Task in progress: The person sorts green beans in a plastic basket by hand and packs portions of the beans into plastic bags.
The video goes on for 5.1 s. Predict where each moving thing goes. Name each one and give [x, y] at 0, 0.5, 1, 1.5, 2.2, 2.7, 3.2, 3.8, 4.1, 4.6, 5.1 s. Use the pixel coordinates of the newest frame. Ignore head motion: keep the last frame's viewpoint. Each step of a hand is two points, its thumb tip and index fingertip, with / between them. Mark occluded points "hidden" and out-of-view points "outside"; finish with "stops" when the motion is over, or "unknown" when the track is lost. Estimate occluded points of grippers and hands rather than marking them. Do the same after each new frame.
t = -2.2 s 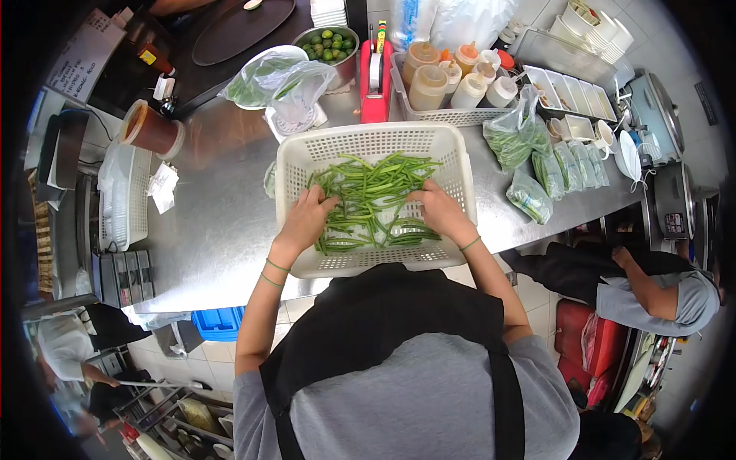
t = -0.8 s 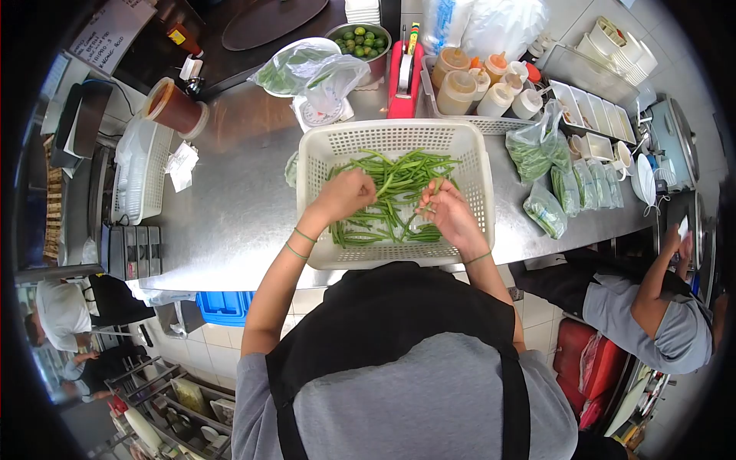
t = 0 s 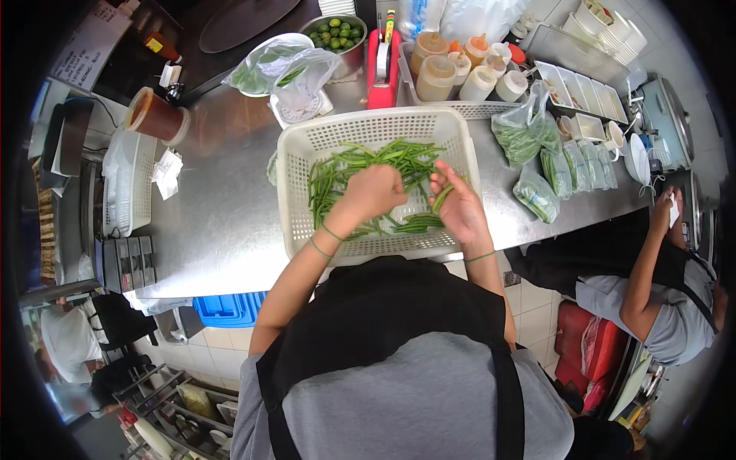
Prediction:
clear plastic bag of green beans: [283, 74] [283, 74] [283, 74] [283, 74] [283, 74] [283, 74] [283, 74] [283, 74] [283, 74] [258, 33] [348, 153]
small handful of green beans: [442, 197] [431, 188] [434, 189] [450, 174] [357, 209] [381, 200] [406, 186] [388, 196] [380, 200] [418, 196] [341, 71]
left hand: [402, 200]/[395, 196] [343, 186]/[339, 173] [335, 175]/[340, 154] [331, 172]/[336, 151] [310, 200]/[313, 193] [308, 202]/[313, 197] [314, 203]/[318, 198] [290, 168]/[300, 153] [272, 115]/[279, 91] [258, 51]/[250, 11] [318, 148]/[330, 88]
right hand: [454, 167]/[437, 162] [441, 163]/[429, 160] [441, 164]/[435, 161] [428, 168]/[423, 165] [362, 210]/[363, 210] [376, 206]/[377, 199] [400, 176]/[395, 175] [377, 220]/[376, 218] [383, 212]/[375, 207] [419, 183]/[416, 168] [331, 98]/[324, 84]

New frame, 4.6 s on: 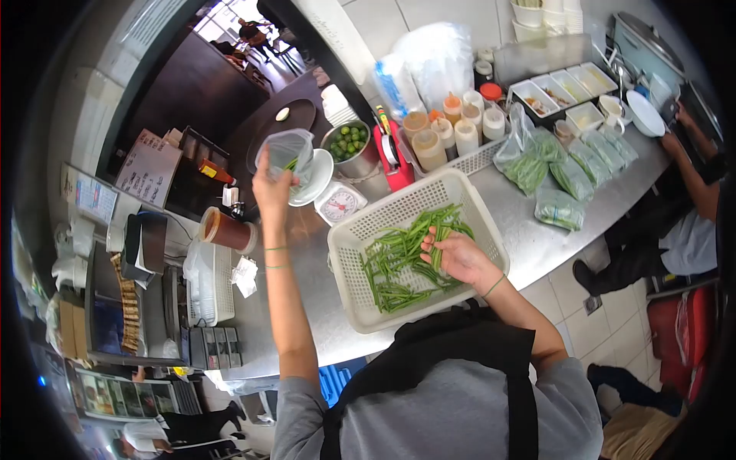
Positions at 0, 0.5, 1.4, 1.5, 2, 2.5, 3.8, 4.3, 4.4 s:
clear plastic bag of green beans: [286, 159] [374, 232] [345, 224] [345, 224] [371, 237] [332, 223] stops
small handful of green beans: [437, 250] [326, 181] hidden hidden hidden hidden hidden hidden hidden
left hand: [287, 175]/[272, 147] [334, 231]/[334, 191] [321, 233]/[311, 196] [320, 235]/[311, 199] [349, 255]/[347, 214] [297, 236]/[292, 201] [292, 233]/[285, 202] stops
right hand: [434, 240]/[429, 228] [327, 199]/[321, 192] [413, 288]/[412, 285] [416, 288]/[416, 284] [405, 223]/[407, 220] [401, 247]/[391, 238] [392, 259]/[391, 252] [386, 261]/[383, 257] [385, 254]/[382, 249]

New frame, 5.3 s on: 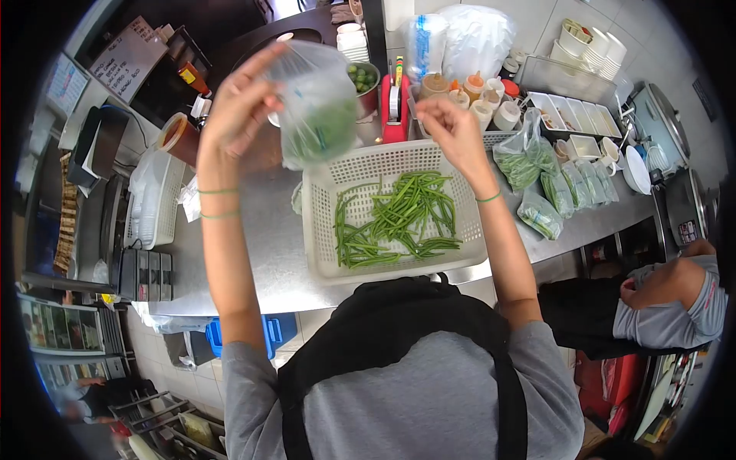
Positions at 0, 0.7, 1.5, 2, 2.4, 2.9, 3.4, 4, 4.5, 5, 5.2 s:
pile of loose green beans: [405, 216] [405, 216] [405, 216] [406, 217] [389, 213] [389, 221] [384, 221] [387, 223] [394, 214] stops
left hand: [278, 83]/[284, 49] [325, 107]/[325, 70] [333, 159]/[341, 144] [399, 219]/[404, 187] [357, 198]/[356, 181] [380, 211]/[387, 201] [365, 200]/[369, 201] [373, 201]/[375, 202] [375, 202]/[372, 197] [378, 259]/[380, 244] [374, 235]/[374, 230]
right hand: [420, 118]/[420, 112] [433, 167]/[430, 165] [446, 172]/[446, 168] [427, 199]/[425, 184] [449, 201]/[445, 200] [427, 209]/[427, 203] [393, 200]/[389, 196] [411, 189]/[406, 186] [439, 191]/[437, 189] [434, 240]/[425, 226] [431, 233]/[431, 222]

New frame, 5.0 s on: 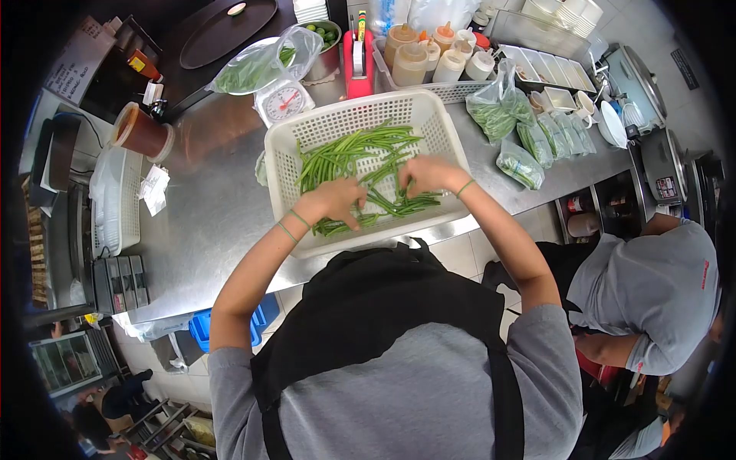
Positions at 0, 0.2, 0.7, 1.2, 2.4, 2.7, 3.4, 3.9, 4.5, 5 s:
small handful of green beans: hidden hidden hidden hidden [399, 162] [395, 162] [383, 169] [402, 161] [410, 158] hidden
pile of loose green beans: [361, 170] [364, 170] [360, 174] [359, 166] [347, 167] [347, 167] [354, 169] [353, 166] [358, 165] [360, 171]
left hand: [355, 222]/[355, 206] [348, 197]/[347, 192] [338, 181]/[350, 171] [353, 197]/[355, 196] [337, 223]/[335, 217] [336, 224]/[334, 217] [340, 196]/[340, 194] [330, 184]/[336, 176] [334, 185]/[344, 171] [328, 171]/[338, 147]
right hand: [413, 196]/[402, 182] [409, 189]/[408, 177] [403, 188]/[396, 186] [395, 191]/[397, 187] [405, 133]/[396, 139] [401, 134]/[390, 137] [388, 143]/[376, 147] [412, 138]/[403, 139] [423, 135]/[414, 137] unknown

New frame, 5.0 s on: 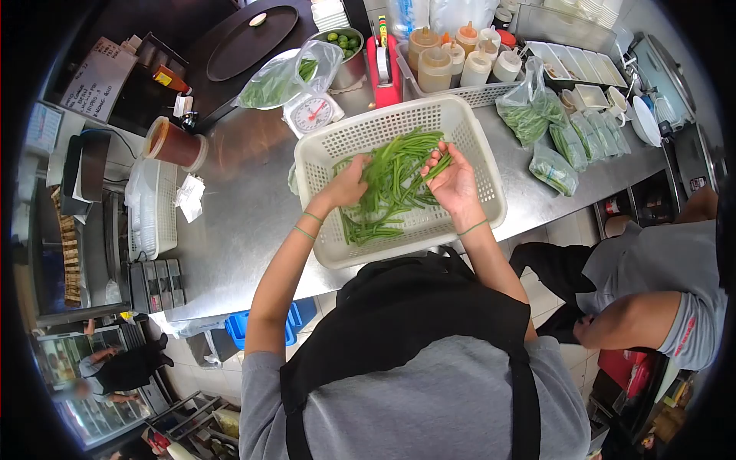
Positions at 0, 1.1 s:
left hand: [360, 181]/[369, 157] [338, 195]/[339, 194]

